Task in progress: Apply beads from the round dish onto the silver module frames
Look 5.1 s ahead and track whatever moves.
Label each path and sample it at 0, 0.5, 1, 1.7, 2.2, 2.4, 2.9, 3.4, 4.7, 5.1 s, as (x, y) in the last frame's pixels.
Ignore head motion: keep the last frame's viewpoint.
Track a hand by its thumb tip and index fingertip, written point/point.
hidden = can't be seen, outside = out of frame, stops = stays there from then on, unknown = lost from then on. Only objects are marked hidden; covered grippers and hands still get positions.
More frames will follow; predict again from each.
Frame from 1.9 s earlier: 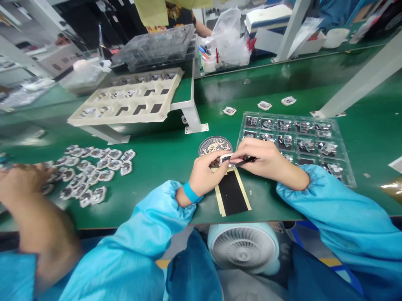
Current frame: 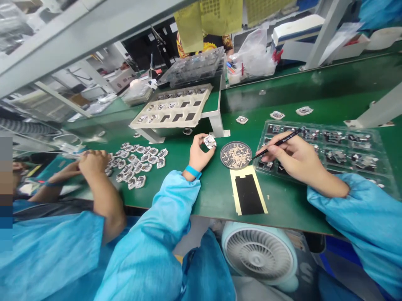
black tweezers: (275, 145) (260, 161) (260, 160) (283, 158) (277, 161) (276, 161) (272, 163) (274, 160) (273, 156) (275, 150)
silver-white module frame: (209, 142) (234, 148) (231, 156) (235, 159) (237, 162) stops
left hand: (213, 148)/(208, 137) (246, 158)/(234, 144) (243, 154)/(243, 156) (249, 169)/(246, 157) (248, 162)/(243, 158) (247, 161)/(242, 157) (249, 161)/(242, 157) (245, 162)/(243, 156) (249, 160)/(245, 156) (249, 159)/(246, 158)
right hand: (269, 148)/(270, 146) (252, 169)/(253, 164) (251, 168)/(253, 163) (263, 164)/(271, 159) (259, 165)/(263, 161) (258, 166)/(261, 160) (256, 167)/(257, 161) (256, 167)/(259, 160) (263, 159)/(274, 157) (264, 151)/(269, 149)

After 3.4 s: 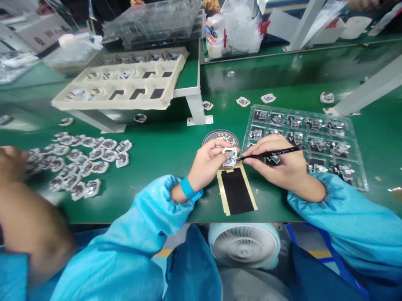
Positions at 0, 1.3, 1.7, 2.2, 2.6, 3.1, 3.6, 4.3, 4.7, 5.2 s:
black tweezers: (269, 154) (261, 146) (265, 140) (264, 142) (256, 149) (256, 145) (255, 145) (253, 147) (255, 148) (251, 144)
silver-white module frame: (230, 156) (230, 159) (231, 158) (235, 155) (240, 152) (243, 151) (244, 152) (243, 155) (242, 155) (238, 154)
small black and silver circuit insert: hidden (254, 153) (256, 151) (245, 152) (238, 152) (238, 150) (239, 153) (238, 154) (237, 154) (236, 151)
left hand: (234, 156)/(230, 148) (238, 154)/(232, 148) (239, 153)/(233, 150) (235, 147)/(233, 147) (229, 148)/(237, 141) (242, 165)/(239, 140) (241, 163)/(241, 143) (244, 160)/(240, 146) (243, 160)/(239, 151) (243, 156)/(238, 150)
right hand: (247, 162)/(252, 154) (251, 151)/(261, 147) (254, 142)/(258, 139) (253, 154)/(248, 149) (244, 157)/(246, 159) (247, 154)/(245, 159) (245, 154)/(247, 161) (241, 160)/(242, 152) (241, 160)/(246, 158) (238, 160)/(241, 153)

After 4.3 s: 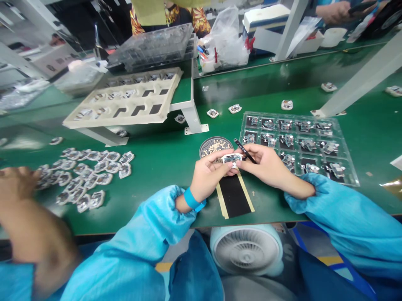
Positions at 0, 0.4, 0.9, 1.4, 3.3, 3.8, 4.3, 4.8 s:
black tweezers: (245, 151) (246, 152) (243, 149) (249, 156) (254, 141) (242, 156) (242, 156) (253, 150)
silver-white module frame: (232, 159) (231, 159) (227, 159) (228, 163) hidden (138, 128) stops
silver-white module frame: (180, 119) (180, 119) (180, 119) (180, 119) (163, 125) (176, 137) (175, 141) (217, 154)
left hand: (236, 164)/(233, 151) (235, 164)/(233, 156) (236, 160)/(232, 155) (233, 163)/(233, 158) (169, 125)/(164, 120) (181, 141)/(177, 134) (184, 147)/(175, 138) (221, 148)/(221, 149)
right hand: (234, 164)/(236, 157) (234, 164)/(240, 161) (231, 164)/(235, 158) (242, 162)/(242, 158) (246, 145)/(242, 150) (236, 163)/(236, 157) (235, 166)/(236, 159) (242, 159)/(245, 152)

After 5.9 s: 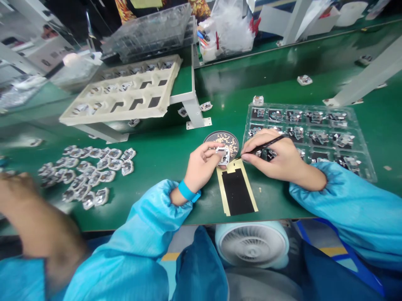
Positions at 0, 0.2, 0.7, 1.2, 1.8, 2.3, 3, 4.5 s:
black tweezers: (263, 146) (262, 149) (261, 140) (268, 143) (252, 147) (251, 146) (251, 147) (250, 150)
silver-white module frame: (222, 156) (224, 156) (222, 158) (223, 160) (228, 152) stops
small black and silver circuit insert: hidden hidden (254, 153) (254, 151) (232, 156) stops
left hand: (227, 152)/(224, 147) (229, 158)/(225, 148) (231, 155)/(224, 152) (235, 158)/(230, 152) (222, 150)/(229, 144) (234, 161)/(231, 141) (237, 164)/(235, 143) (233, 159)/(232, 154)
right hand: (245, 159)/(245, 153) (245, 160)/(247, 153) (256, 145)/(259, 143) (253, 150)/(256, 145) (237, 158)/(240, 159) (237, 154)/(241, 159) (238, 162)/(239, 146) (233, 161)/(238, 158)

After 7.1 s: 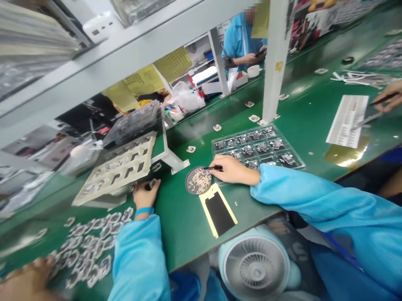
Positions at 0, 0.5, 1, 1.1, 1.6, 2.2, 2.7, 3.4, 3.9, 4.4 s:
black tweezers: (212, 168) (217, 158) (215, 169) (215, 170) (215, 172) (216, 165) (217, 168) stops
silver-white module frame: hidden hidden (149, 177) (153, 180) (196, 175) (200, 186) stops
right hand: (211, 170)/(209, 169) (211, 162)/(211, 162) (209, 177)/(210, 175) (209, 177)/(210, 176) (210, 178)/(211, 176) (210, 172)/(212, 170) (211, 178)/(209, 176) (210, 178)/(209, 178) (211, 177)/(208, 175) (210, 177)/(210, 174)

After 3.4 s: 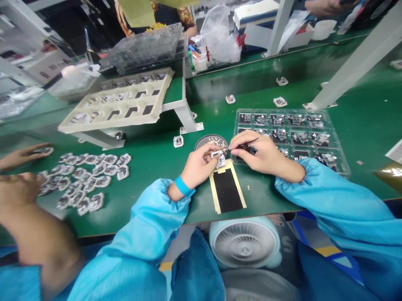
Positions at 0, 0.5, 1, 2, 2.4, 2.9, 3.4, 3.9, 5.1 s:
black tweezers: (244, 145) (247, 142) (245, 142) (256, 130) (246, 142) (240, 143) (238, 143) (237, 145) (237, 147)
silver-white module frame: (218, 158) (219, 157) (220, 156) (217, 154) (215, 154) (219, 150) (220, 150) (222, 150) (222, 153)
small black and silver circuit insert: hidden hidden hidden (245, 132) (225, 153) stops
left hand: (220, 158)/(222, 150) (222, 154)/(222, 148) (219, 151)/(223, 146) (224, 154)/(221, 148) (216, 144)/(219, 146) (219, 153)/(222, 141) (228, 160)/(223, 141) (227, 159)/(223, 142) (228, 156)/(226, 152)
right hand: (234, 151)/(232, 151) (236, 151)/(234, 147) (235, 150)/(234, 146) (245, 133)/(248, 129) (231, 152)/(230, 149) (225, 150)/(232, 158) (226, 150)/(233, 158) (225, 153)/(232, 147) (224, 158)/(230, 155)

